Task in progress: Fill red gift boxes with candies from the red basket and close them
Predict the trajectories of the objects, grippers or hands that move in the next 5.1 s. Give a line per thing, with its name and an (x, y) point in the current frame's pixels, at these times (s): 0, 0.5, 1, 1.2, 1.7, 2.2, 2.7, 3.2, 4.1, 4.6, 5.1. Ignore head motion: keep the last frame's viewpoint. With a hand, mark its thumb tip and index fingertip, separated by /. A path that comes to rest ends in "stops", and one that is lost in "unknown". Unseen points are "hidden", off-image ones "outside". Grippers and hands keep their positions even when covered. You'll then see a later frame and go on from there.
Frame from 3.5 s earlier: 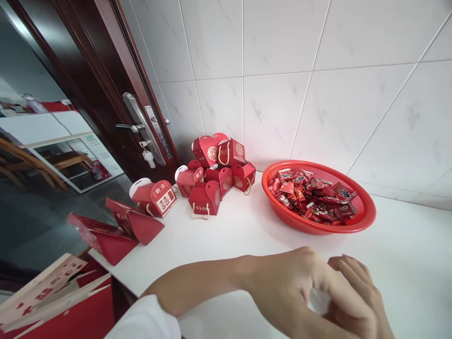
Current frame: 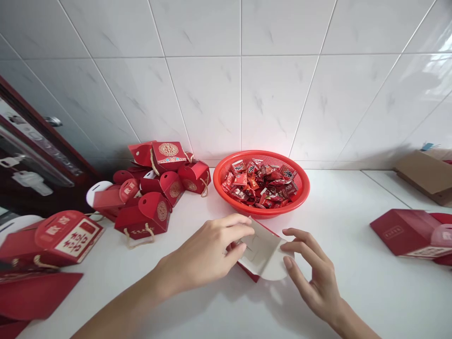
red gift box with round gold emblem: (258, 251) (248, 254) (245, 255) (245, 262) (239, 263) (240, 262) (244, 259) (244, 254) (239, 249) stops
left hand: (242, 242)/(256, 239) (230, 264)/(246, 229) (231, 275)/(242, 229) (232, 290)/(238, 241) (238, 295)/(233, 245) (240, 295)/(231, 254) (248, 288)/(240, 235) (247, 284)/(242, 234) (241, 169)/(242, 173) (249, 186)/(252, 181) (256, 196)/(259, 181)
right hand: (287, 254)/(282, 253) (278, 261)/(268, 235) (274, 263)/(265, 236) (274, 261)/(263, 236) (266, 245)/(251, 227) (265, 245)/(251, 229) (268, 231)/(260, 228) (279, 189)/(291, 201) (280, 168)/(296, 178) (277, 168)/(287, 179) (275, 168)/(287, 179)

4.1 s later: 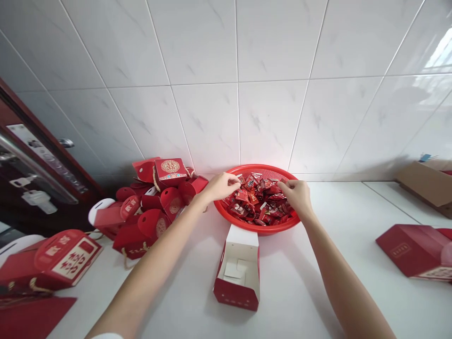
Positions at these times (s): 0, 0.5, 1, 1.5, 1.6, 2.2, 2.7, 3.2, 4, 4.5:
handful of red wrapped candies: hidden hidden hidden (260, 196) (260, 196) (251, 181) (246, 183) stops
left hand: (240, 184)/(241, 188) (248, 200)/(252, 196) (256, 211)/(259, 194) (256, 207)/(260, 197) (258, 206)/(260, 199) (262, 194)/(259, 192) (257, 195)/(257, 184) (256, 198)/(257, 183) (255, 191)/(257, 180) (254, 194)/(253, 178)
right hand: (278, 182)/(294, 193) (275, 183)/(286, 194) (274, 183)/(285, 195) (273, 184)/(284, 195) (273, 183)/(284, 195) (266, 183)/(268, 182) (271, 190)/(270, 185) (261, 200)/(261, 193) (261, 197)/(262, 197) (263, 192)/(264, 190)

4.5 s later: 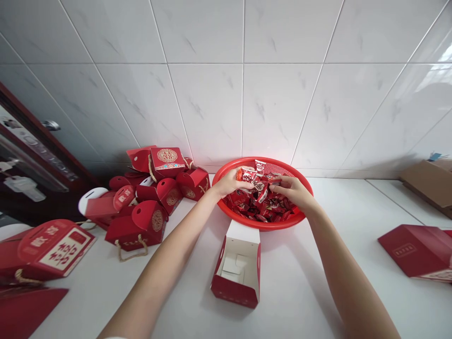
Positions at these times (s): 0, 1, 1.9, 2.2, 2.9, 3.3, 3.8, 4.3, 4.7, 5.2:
handful of red wrapped candies: (245, 175) (245, 176) (244, 177) (245, 179) (247, 182) (247, 181) (239, 174) (243, 187) (241, 176) (243, 178)
left hand: (256, 189)/(256, 171) (258, 189)/(259, 172) (253, 184)/(258, 171) (257, 190)/(263, 170) (257, 195)/(259, 178) (260, 191)/(259, 182) (253, 172)/(253, 173) (248, 195)/(248, 193) (242, 182)/(245, 173) (246, 183)/(258, 175)
right hand: (267, 186)/(267, 185) (270, 185)/(271, 184) (269, 192)/(267, 191) (269, 186)/(266, 182) (261, 192)/(261, 187) (260, 193)/(263, 193) (267, 183)/(269, 181) (275, 180)/(277, 180) (278, 178)/(281, 179) (271, 181)/(276, 182)

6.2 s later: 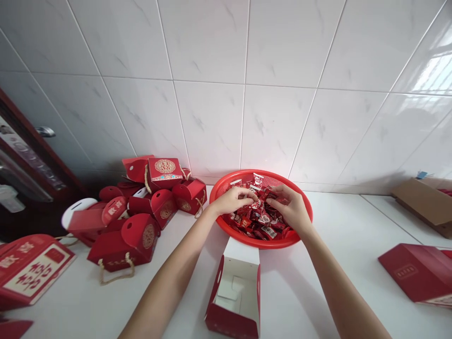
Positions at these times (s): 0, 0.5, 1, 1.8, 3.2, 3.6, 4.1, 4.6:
left hand: (256, 201)/(258, 202) (261, 199)/(258, 200) (261, 209)/(253, 211) (255, 193)/(253, 197) (255, 193)/(252, 197) stops
right hand: (266, 198)/(271, 194) (269, 203)/(255, 196) (265, 198)/(259, 193) (289, 205)/(288, 208) (282, 208)/(279, 205) (281, 226)/(273, 222) (284, 214)/(274, 217) (277, 224)/(276, 224)

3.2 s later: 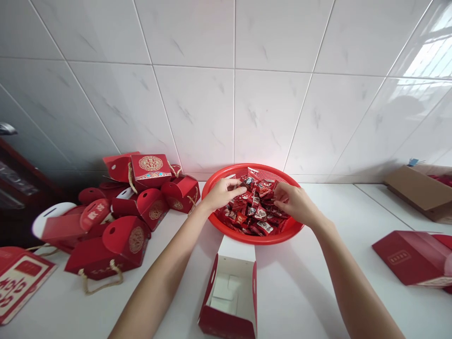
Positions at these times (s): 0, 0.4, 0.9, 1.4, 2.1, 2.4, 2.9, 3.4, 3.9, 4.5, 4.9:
left hand: (249, 189)/(246, 193) (250, 190)/(247, 195) (248, 189)/(245, 195) (248, 190)/(243, 196) (250, 191)/(245, 196) (250, 191)/(245, 196) (250, 191)/(247, 195) (251, 192)/(247, 197) (251, 194)/(242, 200) stops
right hand: (277, 203)/(274, 200) (276, 221)/(269, 217) (279, 208)/(270, 212) (273, 219)/(272, 220) (278, 211)/(276, 218) (272, 200)/(270, 206) (268, 202)/(269, 207) (264, 205)/(268, 213) (270, 217)/(260, 216) (274, 226)/(259, 220) (271, 212)/(259, 205)

